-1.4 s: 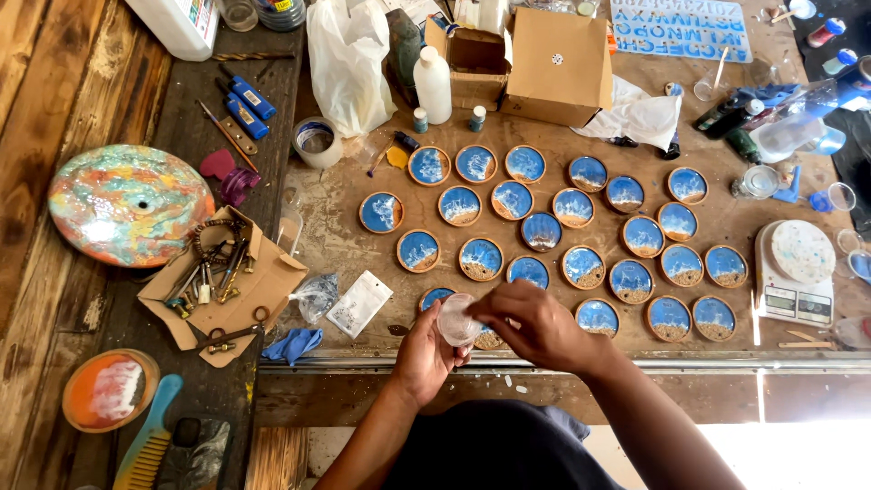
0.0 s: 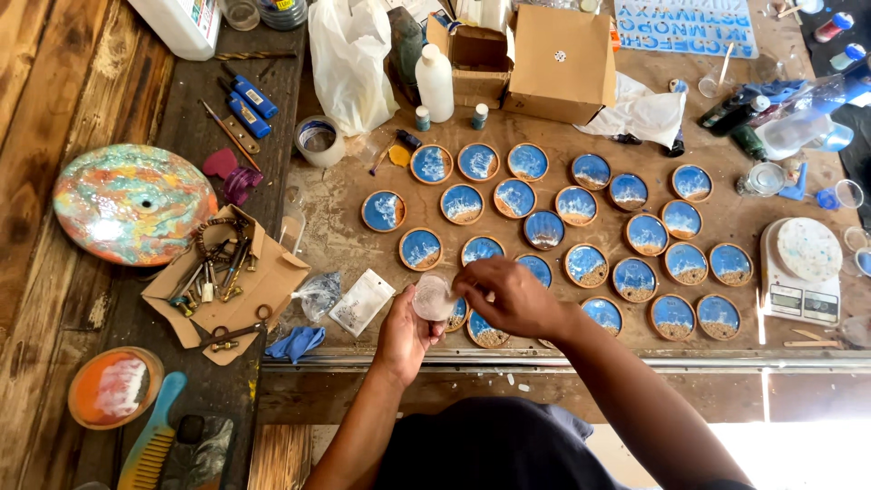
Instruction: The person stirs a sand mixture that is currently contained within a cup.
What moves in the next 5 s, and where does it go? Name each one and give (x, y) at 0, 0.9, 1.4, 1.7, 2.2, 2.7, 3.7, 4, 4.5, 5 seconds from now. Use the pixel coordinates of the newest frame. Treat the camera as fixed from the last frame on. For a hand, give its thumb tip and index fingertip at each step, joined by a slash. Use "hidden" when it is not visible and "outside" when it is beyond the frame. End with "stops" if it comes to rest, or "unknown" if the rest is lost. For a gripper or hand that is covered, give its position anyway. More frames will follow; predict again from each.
wooden stirring stick: (453, 295) (449, 283) (458, 290) (450, 281) (454, 287) (449, 289) (453, 290) (462, 289) (471, 292) (461, 294)
left hand: (413, 288)/(437, 285) (410, 288)/(428, 277) (413, 288)/(431, 277) (412, 286)/(431, 278) (409, 283)/(424, 275) (410, 286)/(419, 276) (412, 288)/(423, 278) (411, 289)/(425, 281) (407, 293)/(422, 287) (407, 297)/(422, 291)
right hand: (455, 286)/(452, 288) (467, 275)/(456, 277) (466, 283)/(456, 285) (460, 270)/(453, 273) (468, 274)/(461, 280) (458, 286)/(454, 286) (470, 283)/(459, 282) (483, 275)/(472, 278) (483, 280)/(473, 285) (476, 289)/(464, 288)

